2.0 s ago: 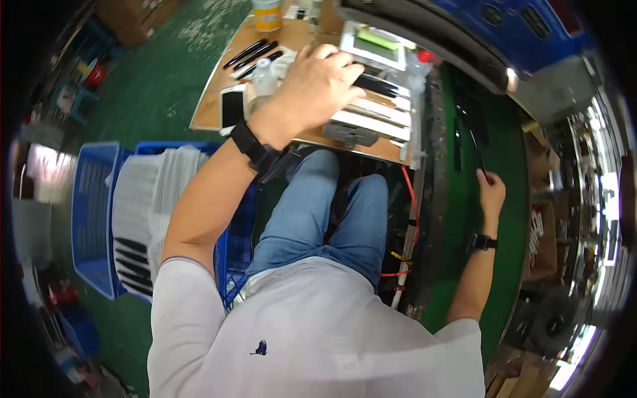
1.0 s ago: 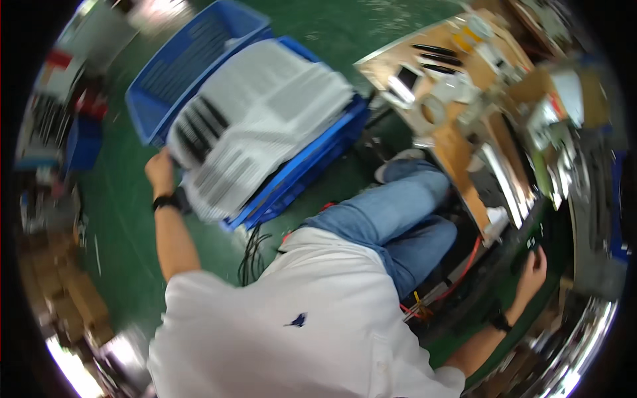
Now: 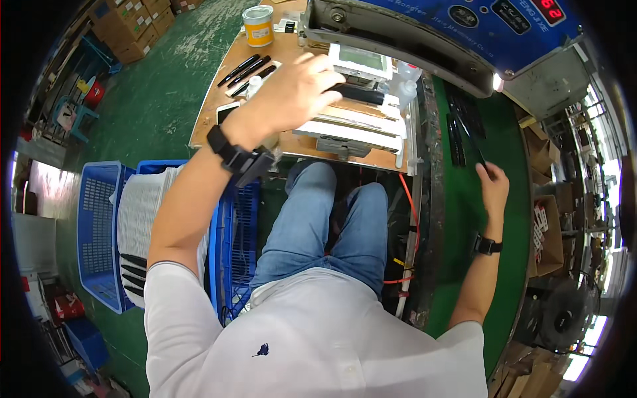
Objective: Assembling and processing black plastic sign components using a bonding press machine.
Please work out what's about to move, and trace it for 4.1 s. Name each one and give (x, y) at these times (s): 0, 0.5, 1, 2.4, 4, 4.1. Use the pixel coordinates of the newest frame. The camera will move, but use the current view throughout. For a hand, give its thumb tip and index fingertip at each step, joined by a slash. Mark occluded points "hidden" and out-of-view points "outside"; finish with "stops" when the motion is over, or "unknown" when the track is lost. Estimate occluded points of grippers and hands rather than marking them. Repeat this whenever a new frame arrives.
long black plastic part: (474, 145) (468, 144) (462, 134) (462, 134) hidden hidden
long black plastic part: (343, 92) (355, 81) (355, 81) (473, 155) hidden hidden
long black plastic part: (134, 260) (134, 260) (143, 263) (188, 136) (356, 80) (356, 80)
left hand: (337, 97)/(338, 78) (185, 192)/(185, 178) (135, 270)/(138, 259) (189, 150)/(185, 132) (140, 279)/(139, 271) (140, 279)/(138, 272)
right hand: (479, 165)/(484, 162) (474, 167)/(480, 160) (467, 144)/(469, 134) (473, 175)/(481, 175) (468, 124)/(469, 112) (464, 121)/(465, 108)

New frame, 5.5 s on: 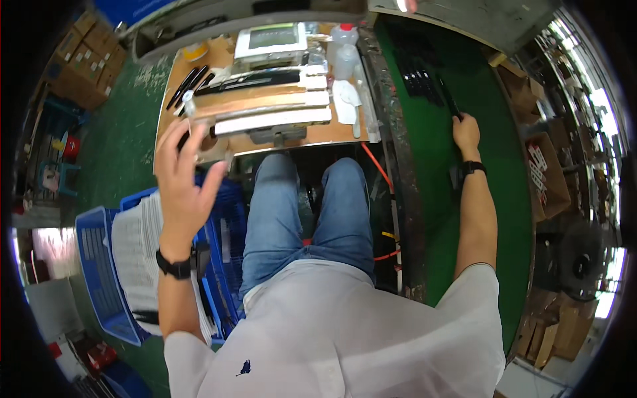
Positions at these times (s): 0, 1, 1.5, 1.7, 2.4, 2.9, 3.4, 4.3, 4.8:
long black plastic part: hidden hidden hidden hidden hidden hidden (200, 292) (227, 261) (265, 254)
left hand: (216, 165)/(203, 132) (211, 295)/(197, 284) (223, 307)/(212, 300) (225, 305)/(218, 299) (234, 306)/(222, 302) (224, 301)/(213, 297) (223, 293)/(208, 283) (232, 275)/(240, 277) (261, 261)/(251, 263)
right hand: (456, 117)/(462, 116) (303, 201)/(306, 201) (334, 208)/(332, 205) (320, 207)/(320, 205) (294, 210)/(296, 208) (275, 196)/(279, 199) (218, 334)/(215, 301) (245, 266)/(250, 267) (308, 273)/(320, 281)

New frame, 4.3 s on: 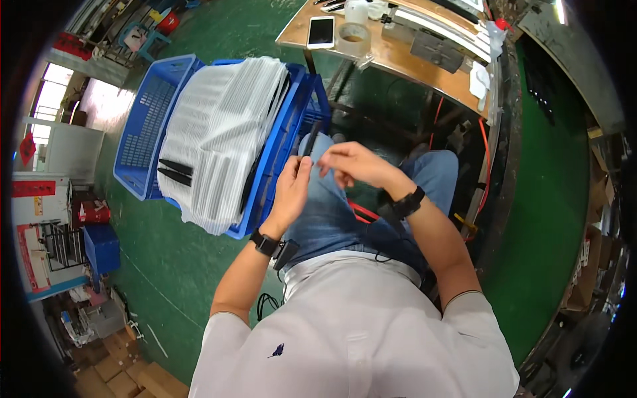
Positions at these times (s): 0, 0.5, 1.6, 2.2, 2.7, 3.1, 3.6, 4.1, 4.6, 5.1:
long black plastic part: (310, 145) (342, 164) (219, 260) (207, 264) (197, 268) (188, 271) (313, 12) (340, 5) (336, 18) (340, 20)
blue plastic parts crate: (249, 149) (249, 149) (249, 149) (254, 157) (251, 167) (263, 146) stops
left hand: (308, 160)/(311, 171) (335, 172)/(324, 170) (219, 248)/(225, 249) (253, 240)/(262, 237) (294, 251)/(286, 248) (197, 264)/(206, 266) (304, 26)/(303, 17) (342, 14)/(336, 10) (336, 28)/(335, 25) (342, 29)/(335, 24)
right hand: (326, 160)/(327, 167) (356, 223)/(361, 237) (271, 120)/(277, 126) (282, 135)/(286, 138) (296, 135)/(301, 135) (300, 95)/(294, 95) (494, 24)/(491, 16) (490, 41)/(491, 38) (482, 40)/(496, 40) (490, 42)/(491, 40)

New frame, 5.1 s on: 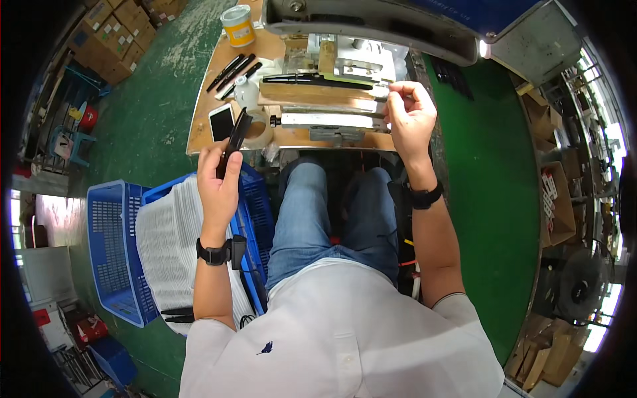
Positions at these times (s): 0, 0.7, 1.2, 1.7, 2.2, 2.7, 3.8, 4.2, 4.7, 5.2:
long black plastic part: (317, 80) (410, 90) (471, 128) (469, 125) hidden hidden (462, 114) hidden hidden hidden
long black plastic part: (233, 143) (302, 77) (329, 80) (317, 81) (317, 81) (324, 80) (471, 121) (462, 112) hidden hidden
long black plastic part: (177, 311) (177, 311) (177, 311) (177, 311) (177, 311) (185, 314) (209, 138) (329, 77) stops
left hand: (239, 154)/(231, 143) (295, 89)/(291, 70) (339, 92)/(328, 66) (412, 241)/(439, 220) (175, 273)/(170, 269) (176, 323)/(171, 312) (199, 152)/(196, 139) (317, 85)/(315, 69) (206, 194)/(199, 170) (185, 328)/(179, 318)
right hand: (390, 91)/(392, 88) (426, 106)/(432, 96) (473, 140)/(480, 146) (471, 142)/(482, 142) (434, 85)/(432, 73) (373, 88)/(373, 73) (472, 134)/(483, 129) (455, 125)/(473, 115) (458, 89)/(458, 80) (403, 78)/(398, 79)

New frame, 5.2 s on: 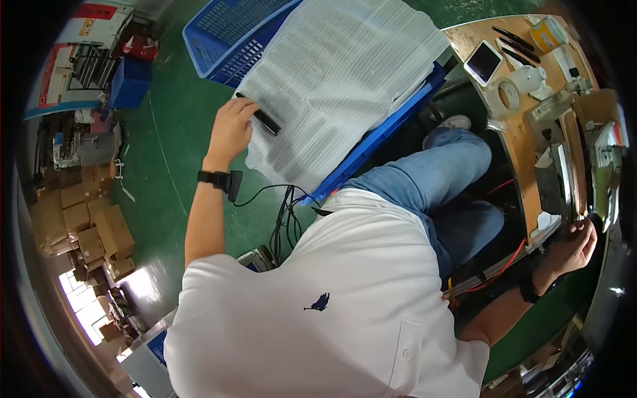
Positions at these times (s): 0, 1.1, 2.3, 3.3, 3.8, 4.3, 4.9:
long black plastic part: (584, 164) (584, 164) (554, 285) hidden hidden hidden hidden
long black plastic part: (259, 114) (593, 148) (586, 155) (586, 155) (586, 155) (586, 155) (586, 171)
long black plastic part: hidden hidden hidden (345, 109) (345, 109) (353, 110) (422, 46)
white foam sheet: (333, 90) (333, 90) (338, 79) (293, 55) outside (251, 20) (251, 20)
left hand: (249, 119)/(257, 107) (581, 148)/(595, 138) (383, 105)/(368, 84) (261, 10)/(259, 13) (267, 14)/(263, 15) (350, 108)/(353, 95) (439, 65)/(447, 47)
right hand: (588, 225)/(585, 220) (585, 215)/(588, 212) (547, 296)/(553, 301) unknown

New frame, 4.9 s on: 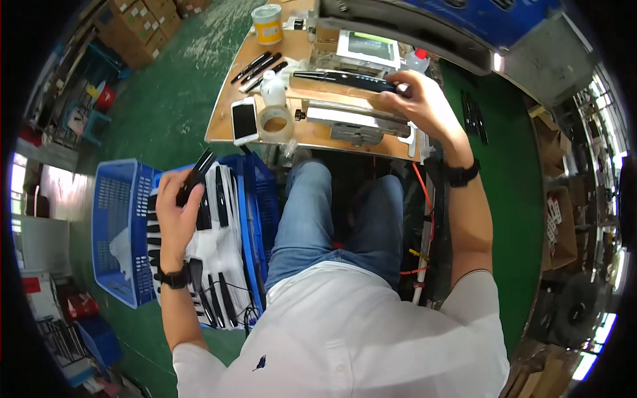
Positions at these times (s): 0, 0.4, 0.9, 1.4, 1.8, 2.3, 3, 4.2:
long black plastic part: (352, 81) (456, 94) (495, 142) (487, 127) (482, 120) (482, 120) (482, 120) hidden
long black plastic part: (195, 177) (332, 79) (350, 78) (350, 78) (350, 78) (345, 81) (476, 163) (468, 145)
long black plastic part: (165, 196) (165, 196) (165, 196) (165, 196) (166, 195) (148, 168) (348, 80) (372, 74)
left hand: (201, 189)/(193, 172) (331, 90)/(333, 66) (254, 123)/(246, 107) (157, 194)/(151, 192) (167, 196)/(146, 198) (143, 158)/(130, 156) (365, 86)/(373, 72) (169, 198)/(147, 206)
right hand: (387, 93)/(390, 75) (466, 116)/(470, 107) (497, 160)/(502, 161) (494, 143)/(498, 137) (485, 147)/(485, 134) (379, 89)/(384, 71) (478, 179)/(486, 180) (471, 156)/(475, 145)

